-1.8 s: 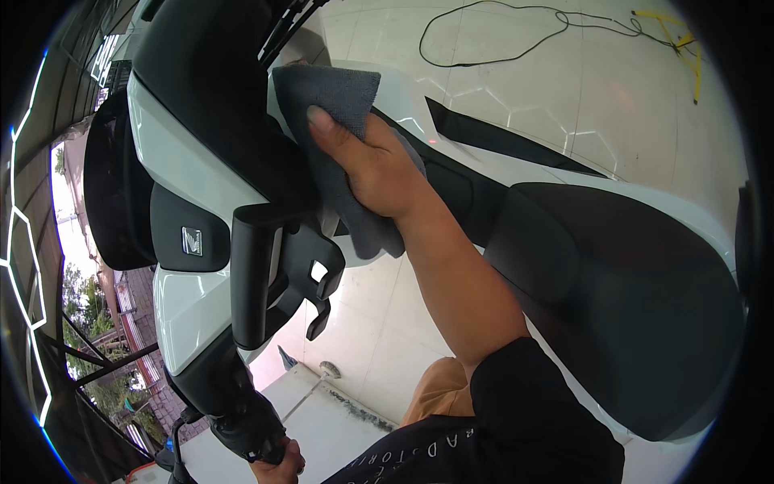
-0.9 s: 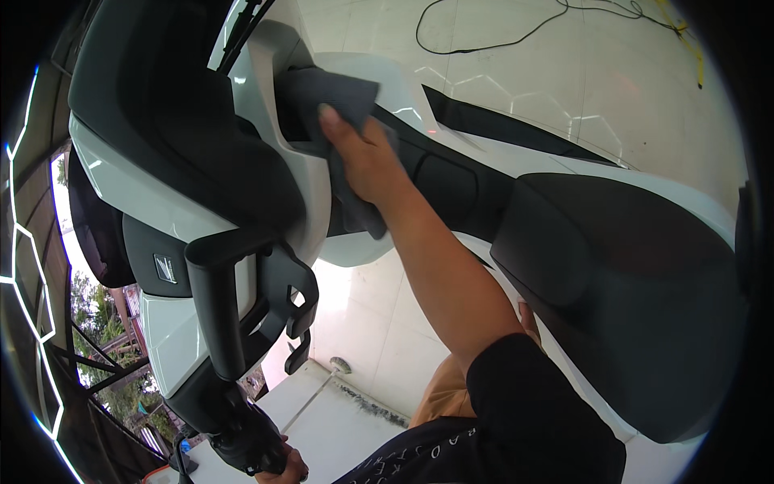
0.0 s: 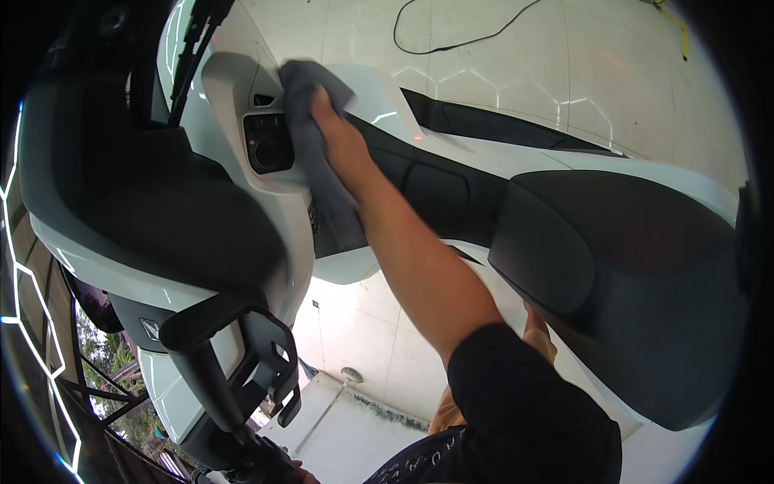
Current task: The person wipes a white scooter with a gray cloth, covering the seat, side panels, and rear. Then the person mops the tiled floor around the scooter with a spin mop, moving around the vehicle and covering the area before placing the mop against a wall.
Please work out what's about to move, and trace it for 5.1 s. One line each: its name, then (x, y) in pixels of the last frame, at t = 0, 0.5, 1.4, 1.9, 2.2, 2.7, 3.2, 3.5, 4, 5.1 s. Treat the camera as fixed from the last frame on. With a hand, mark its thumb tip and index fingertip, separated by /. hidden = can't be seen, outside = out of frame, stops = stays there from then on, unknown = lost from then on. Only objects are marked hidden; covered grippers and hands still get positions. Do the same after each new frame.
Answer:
gray cloth: (308, 139) (250, 78) (451, 243) (478, 164) (445, 146) (441, 332) (494, 410) (468, 313) (525, 274) (350, 258)
left hand: (307, 463)/(296, 458) (314, 467)/(305, 466) (312, 466)/(287, 444) (311, 469)/(302, 461) (311, 466)/(295, 456) (303, 453)/(288, 414) (470, 413)/(479, 391) (460, 316)/(454, 302) (546, 291)/(533, 260) (389, 244)/(362, 233)
right hand: (321, 90)/(304, 112) (214, 90)/(212, 53) (441, 267)/(437, 240) (428, 162)/(452, 143) (391, 127)/(412, 108) (455, 339)/(456, 322) (530, 402)/(531, 383) (551, 409)/(564, 397) (555, 406)/(567, 396) unknown

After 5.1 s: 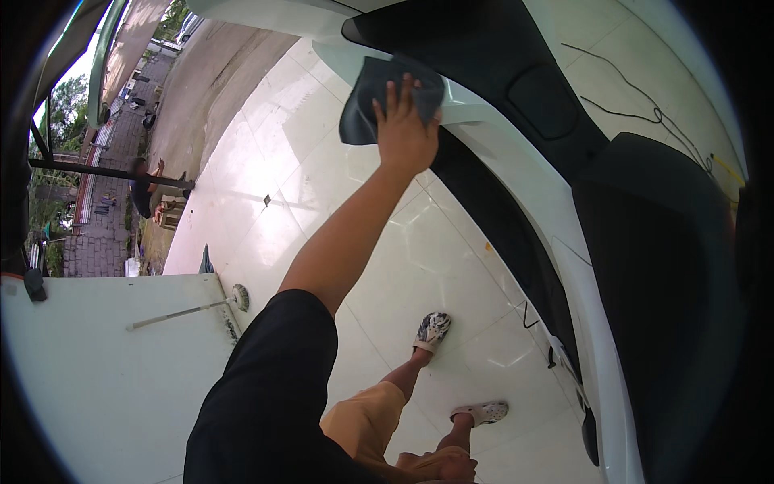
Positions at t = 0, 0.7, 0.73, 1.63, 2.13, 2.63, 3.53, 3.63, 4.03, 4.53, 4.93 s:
gray cloth: (385, 97) (375, 71) (382, 66) (544, 235) (565, 294) (603, 422) outside hidden hidden hidden hidden
left hand: (438, 116)/(420, 84) (316, 41)/(342, 33) (308, 35)/(336, 23) (553, 198)/(545, 181) (582, 257)/(576, 250) (608, 430)/(622, 400) unknown

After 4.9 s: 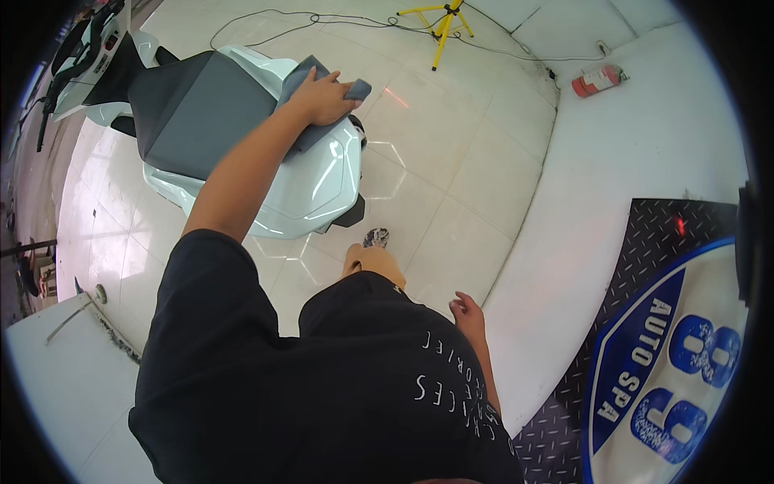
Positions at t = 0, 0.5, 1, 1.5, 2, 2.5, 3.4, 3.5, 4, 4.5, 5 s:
gray cloth: (314, 99) (238, 236) (340, 229) (403, 99) (367, 8) (227, 55) (267, 85) (276, 79) (242, 65) (181, 83) (277, 81)
left hand: (359, 104)/(351, 90) (206, 223)/(207, 221) (325, 225)/(303, 224) (430, 108)/(417, 109) (216, 106)/(203, 117) (179, 94)/(166, 101) (154, 76)/(143, 78) (151, 77)/(142, 79) (157, 75)/(147, 75) (158, 76)/(146, 78) (149, 77)/(140, 79)
right hand: (452, 304)/(457, 294) (518, 277)/(518, 270) (539, 177)/(536, 173) (458, 94)/(440, 67) (366, 13)/(353, 10) (221, 61)/(220, 56) (260, 80)/(260, 99) (271, 77)/(265, 89) (240, 61)/(237, 72) (170, 80)/(171, 80) (272, 77)/(275, 90)

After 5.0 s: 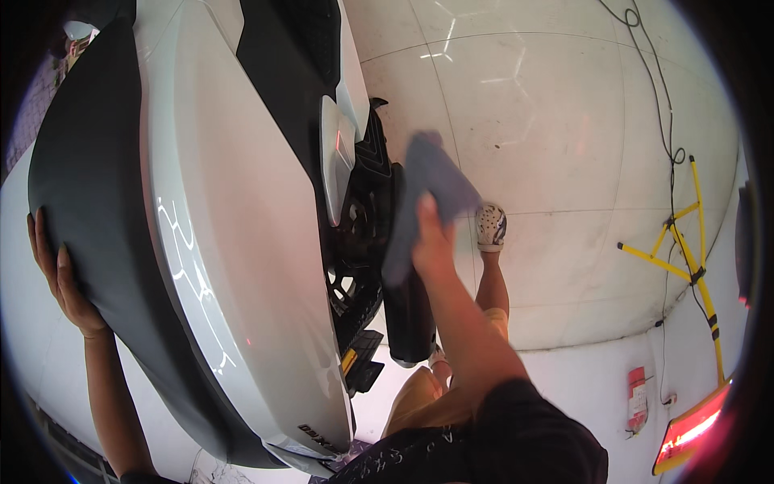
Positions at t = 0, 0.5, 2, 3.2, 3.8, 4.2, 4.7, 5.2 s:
gray cloth: (429, 188) (391, 135) (211, 28) (356, 419) (360, 440) (349, 438) (285, 401) (229, 356)
left hand: (58, 253)/(41, 205) (56, 257)/(36, 210) (78, 229)/(48, 200) outside (354, 406)/(354, 396) (291, 374)/(289, 364) (257, 355)/(255, 346) (240, 338)/(241, 330)
right hand: (420, 194)/(413, 185) (394, 127)/(382, 124) (183, 59)/(222, 27) (339, 429)/(351, 410) (347, 433)/(347, 434) (338, 441)/(350, 433) (281, 390)/(274, 400) (224, 350)/(226, 351)

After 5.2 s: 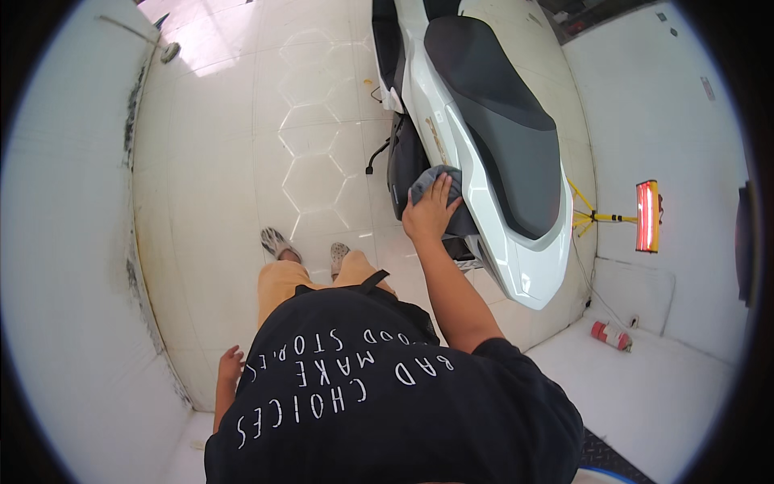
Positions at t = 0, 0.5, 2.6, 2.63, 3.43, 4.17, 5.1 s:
gray cloth: (435, 190) (511, 294) (417, 35) (418, 40) (355, 59) (388, 19) outside
left hand: (242, 354)/(239, 347) (165, 153)/(168, 148) (248, 81)/(248, 89) (251, 81)/(252, 88) (261, 75)/(266, 82) (258, 75)/(264, 82) (250, 81)/(253, 84)
right hand: (415, 196)/(438, 180) (530, 312)/(527, 300) (410, 47)/(410, 39) (411, 51)/(412, 44) (359, 48)/(370, 49) (384, 33)/(391, 33) outside

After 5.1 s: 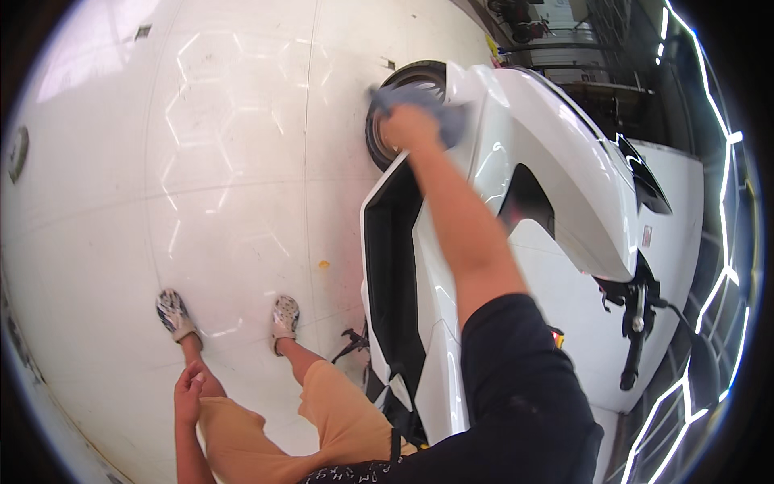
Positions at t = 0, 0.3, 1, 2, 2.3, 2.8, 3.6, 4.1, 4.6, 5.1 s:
gray cloth: (423, 111) (284, 415) outside outside outside outside (432, 442) (469, 414) (482, 421) (482, 418)
yellow heat lamp on tripod: (555, 338) (555, 338) (555, 338) (555, 338) (555, 338) (555, 338) (555, 338) (555, 338) (526, 339) (526, 350)
left hand: (199, 377)/(196, 362) (142, 383)/(140, 365) (219, 399)/(214, 372) outside outside outside (437, 436)/(433, 433) (471, 413)/(469, 410) (481, 422)/(478, 420) (480, 420)/(478, 418)
right hand: (388, 123)/(392, 124) (289, 401)/(289, 391) outside outside outside outside (514, 416)/(513, 413) (541, 370)/(542, 366) (549, 340)/(550, 336) (544, 358)/(545, 355)

